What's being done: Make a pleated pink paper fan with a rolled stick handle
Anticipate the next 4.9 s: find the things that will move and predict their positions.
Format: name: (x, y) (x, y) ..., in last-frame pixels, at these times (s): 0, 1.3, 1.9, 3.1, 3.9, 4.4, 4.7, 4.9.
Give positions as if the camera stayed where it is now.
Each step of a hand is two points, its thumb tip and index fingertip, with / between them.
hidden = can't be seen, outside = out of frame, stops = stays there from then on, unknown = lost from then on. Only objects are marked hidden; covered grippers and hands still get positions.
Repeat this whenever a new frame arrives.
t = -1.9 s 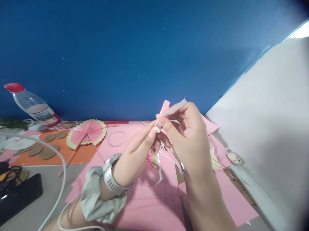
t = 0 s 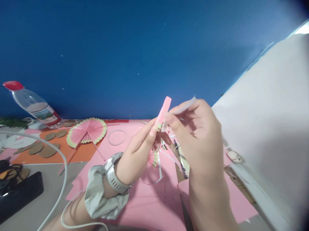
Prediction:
short strip of white double-sided tape: (182, 107) (178, 108) (178, 106) (176, 108) (174, 108) (172, 108) stops
left hand: (157, 127)/(168, 117) (158, 126)/(167, 116) (157, 126)/(167, 115) (159, 125)/(168, 117) (158, 125)/(168, 119) (159, 124)/(173, 119) (159, 124)/(172, 122) (158, 126)/(171, 130)
right hand: (169, 114)/(174, 116) (164, 115)/(171, 117) (163, 116)/(172, 116) (163, 117)/(172, 119) (163, 117)/(169, 117) (162, 118)/(168, 119) (163, 120)/(168, 118) (161, 121)/(168, 116)

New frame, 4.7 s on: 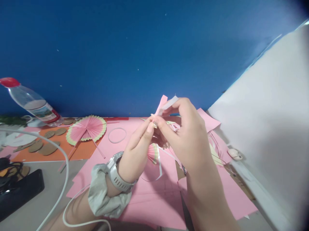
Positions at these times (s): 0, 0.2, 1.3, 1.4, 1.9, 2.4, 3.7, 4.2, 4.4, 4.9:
pleated pink paper fan section with yellow edge: (160, 108) (160, 108) (161, 113) (161, 114) (159, 114) (158, 115) (163, 117) (169, 115) (167, 113) (165, 114)
short strip of white double-sided tape: (168, 105) (167, 105) (165, 112) (165, 112) (162, 113) (162, 111) (163, 117) (170, 115) (168, 114) (168, 113)
left hand: (155, 122)/(168, 120) (154, 123)/(166, 127) (155, 123)/(166, 120) (155, 123)/(166, 121) (153, 120)/(163, 127) (152, 120)/(161, 127) (156, 124)/(165, 131) (157, 125)/(164, 139) (155, 124)/(164, 135) (158, 124)/(160, 132)
right hand: (159, 117)/(163, 115) (157, 119)/(163, 114) (167, 109)/(168, 116) (167, 110)/(167, 115) (164, 111)/(164, 118) (161, 112)/(163, 117) (171, 104)/(172, 107) (190, 98)/(188, 93) (179, 105)/(169, 105) (155, 118)/(163, 119)

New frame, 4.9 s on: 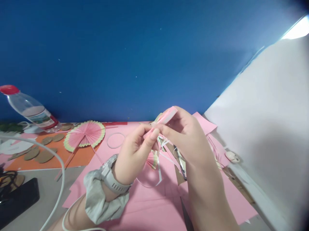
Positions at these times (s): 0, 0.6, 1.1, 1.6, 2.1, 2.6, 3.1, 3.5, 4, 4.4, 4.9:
pleated pink paper fan section with yellow edge: (164, 119) (161, 124) (156, 122) (158, 125) (158, 129) (166, 127) (157, 128) (154, 129) (152, 143) (145, 136) (135, 146)
short strip of white double-sided tape: (167, 119) (163, 124) (158, 120) (159, 125) (163, 126) (168, 128) (160, 129) (155, 131) (153, 145) (146, 139) (143, 141)
left hand: (157, 130)/(160, 137) (159, 130)/(159, 140) (154, 125)/(159, 130) (157, 131)/(161, 137) (159, 133)/(165, 133) (162, 137)/(165, 143) (153, 135)/(157, 140) (154, 136)/(155, 146) (147, 151)/(141, 167) (119, 124)/(126, 150) (138, 149)/(136, 128)
right hand: (155, 123)/(163, 124) (168, 109)/(163, 124) (152, 120)/(156, 125) (159, 118)/(160, 126) (158, 122)/(158, 131) (158, 127)/(163, 134) (155, 120)/(161, 133) (160, 114)/(162, 133) (165, 118)/(167, 142) (171, 126)/(180, 149) (153, 129)/(157, 153)

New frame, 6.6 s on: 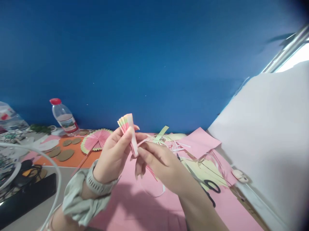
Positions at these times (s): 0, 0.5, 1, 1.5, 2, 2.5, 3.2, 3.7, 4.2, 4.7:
pleated pink paper fan section with yellow edge: (129, 132) (127, 160) (139, 163) (140, 161) (142, 158) (143, 161) (144, 163) (144, 163) (144, 163) (140, 159)
short strip of white double-sided tape: (133, 135) (129, 162) hidden hidden hidden hidden hidden hidden hidden (141, 159)
left hand: (132, 128)/(135, 129) (131, 157)/(130, 165) unknown
right hand: (141, 146)/(137, 161) (134, 172)/(134, 173) (137, 167)/(139, 160) (146, 158)/(147, 160) (138, 172)/(138, 176) (138, 175)/(140, 179) (137, 174)/(140, 179) (138, 173)/(140, 180) (138, 172)/(140, 179) (139, 170)/(136, 166)

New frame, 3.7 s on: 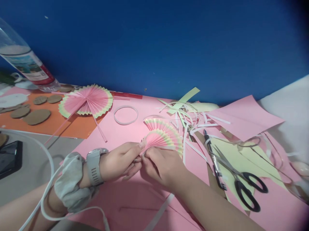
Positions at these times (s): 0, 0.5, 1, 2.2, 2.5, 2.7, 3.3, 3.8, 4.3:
pleated pink paper fan section with yellow edge: (157, 141) (157, 139) (152, 133) (143, 128) stops
short strip of white double-sided tape: hidden hidden (153, 133) (144, 126) (145, 125) (145, 125) stops
pleated pink paper fan section with yellow edge: (167, 130) (167, 130) (167, 130) (158, 129) stops
left hand: (147, 141)/(134, 170) (146, 142)/(133, 168) (144, 132)/(131, 163) (144, 135)/(139, 160) (144, 132)/(137, 157) (147, 134)/(139, 159) (145, 135)/(139, 161) (146, 137)/(139, 163) (144, 136)/(141, 158)
right hand: (146, 155)/(148, 163) (146, 153)/(148, 161) (149, 151)/(144, 145) (150, 148)/(143, 146) (152, 147)/(142, 141) (152, 148)/(142, 142) (150, 148)/(142, 147) (149, 148)/(143, 145) (143, 154)/(141, 145)

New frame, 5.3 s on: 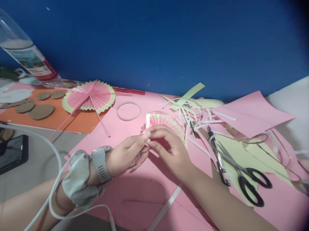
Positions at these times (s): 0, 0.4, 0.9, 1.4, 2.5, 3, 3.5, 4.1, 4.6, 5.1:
pleated pink paper fan section with yellow edge: (147, 125) (146, 124) (147, 124) (148, 124) (155, 119) (149, 119) (141, 123) (141, 125) (141, 126) (152, 121)
short strip of white double-sided tape: (148, 123) (147, 122) (148, 122) (149, 122) (156, 117) (153, 115) (148, 119) (147, 121) (149, 122) hidden
pleated pink paper fan section with yellow edge: (163, 123) (164, 123) (164, 122) (165, 122) (169, 121) (165, 121) (163, 123) (163, 123) (163, 123) (173, 124)
left hand: (149, 133)/(144, 157) (148, 132)/(144, 158) (149, 131)/(146, 157) (149, 133)/(140, 160) (145, 133)/(147, 150) (145, 137)/(146, 154) (145, 143)/(146, 151) (145, 144)/(145, 150) (146, 144)/(146, 151) (145, 126)/(151, 141)
right hand: (150, 141)/(148, 140) (149, 143)/(148, 140) (149, 141)/(148, 140) (149, 142)/(148, 140) (155, 142)/(146, 132) (154, 143)/(143, 133) (154, 142)/(147, 135) (153, 141)/(146, 139) (155, 139)/(149, 140) (156, 139)/(149, 136)

